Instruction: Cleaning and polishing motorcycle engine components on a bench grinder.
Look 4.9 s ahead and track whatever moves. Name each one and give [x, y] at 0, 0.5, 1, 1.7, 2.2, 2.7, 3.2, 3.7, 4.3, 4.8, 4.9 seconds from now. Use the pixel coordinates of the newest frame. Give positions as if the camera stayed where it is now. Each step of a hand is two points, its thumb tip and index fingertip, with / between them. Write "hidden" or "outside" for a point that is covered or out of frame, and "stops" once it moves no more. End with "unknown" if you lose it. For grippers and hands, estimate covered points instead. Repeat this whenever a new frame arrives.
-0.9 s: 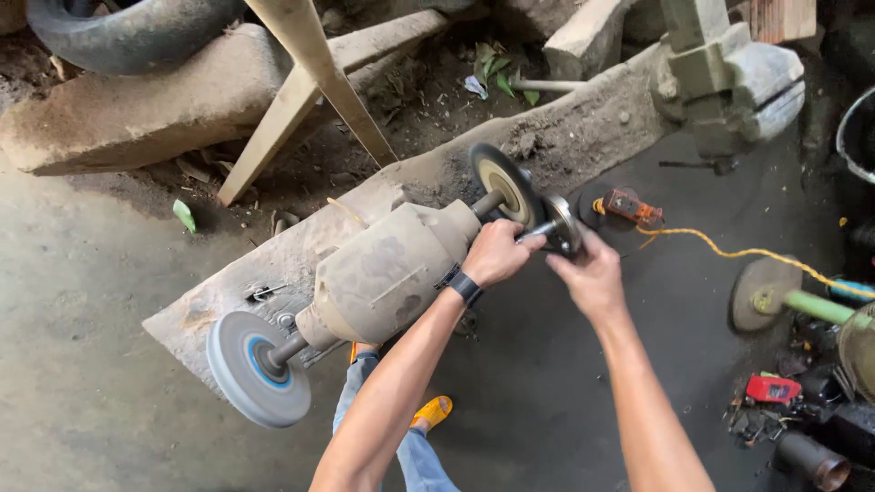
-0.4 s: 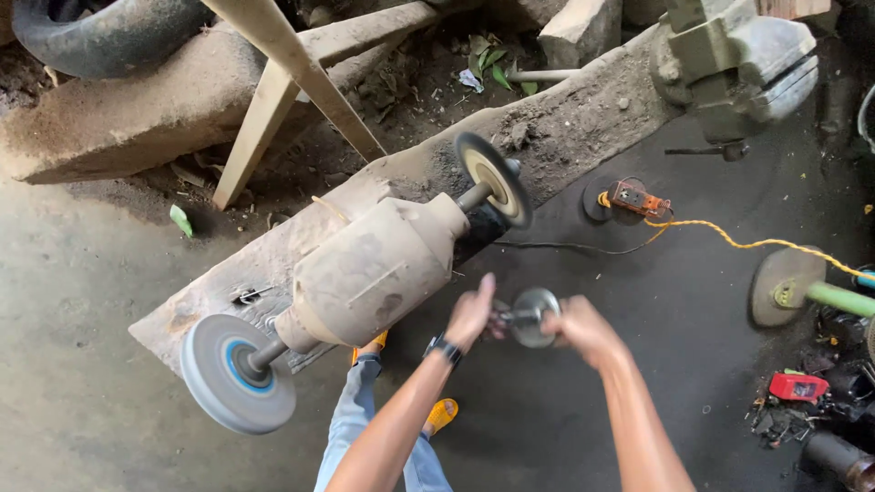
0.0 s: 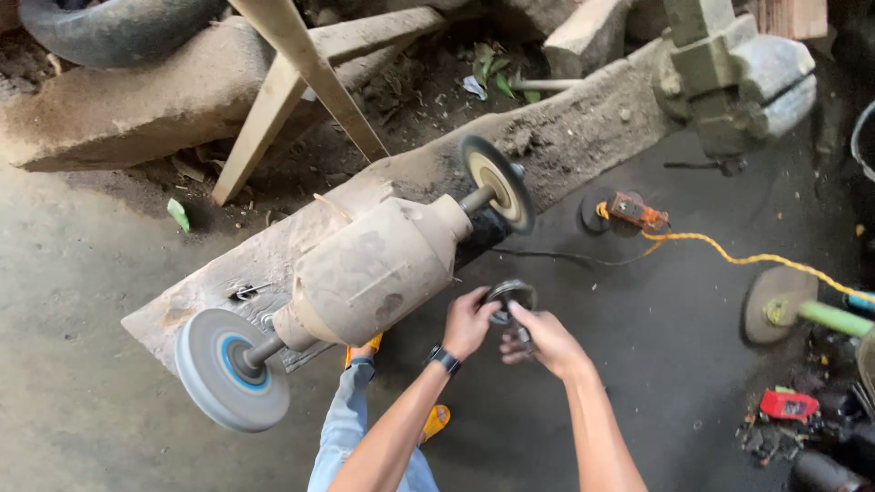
metal crankshaft half with round web: [511, 302] [499, 246] [506, 246] [501, 246] [515, 247] [567, 331] [557, 242] [562, 243] [536, 271] [544, 263] [544, 275]
left hand: [498, 303]/[497, 295] [489, 266]/[489, 267] [494, 265]/[492, 261] [488, 270]/[495, 275] [502, 259]/[500, 258] [529, 316]/[546, 296] [519, 255]/[529, 260] [526, 267]/[538, 270] [506, 272]/[525, 273] [513, 266]/[530, 262] [510, 276]/[528, 267]
right hand: [519, 304]/[514, 322] [487, 257]/[498, 265] [508, 249]/[522, 258] [489, 257]/[503, 267] [515, 253]/[521, 261] [576, 348]/[558, 319] [532, 255]/[543, 238] [540, 262]/[546, 245] [520, 293]/[519, 277] [533, 280]/[533, 262] [539, 293]/[541, 271]

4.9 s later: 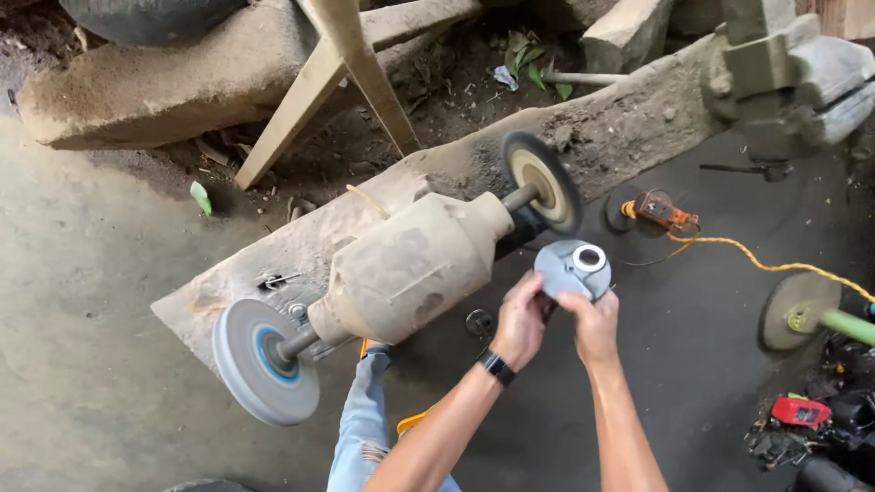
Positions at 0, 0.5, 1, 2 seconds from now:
metal crankshaft half with round web: [571, 271] [555, 238] [547, 264] [567, 251]
left hand: [536, 271]/[554, 262] [548, 245]/[550, 237] [559, 299]/[544, 262] [566, 285]/[562, 250]
right hand: [565, 290]/[567, 266] [593, 225]/[556, 220] [561, 274]/[551, 257] [556, 269]/[570, 243]

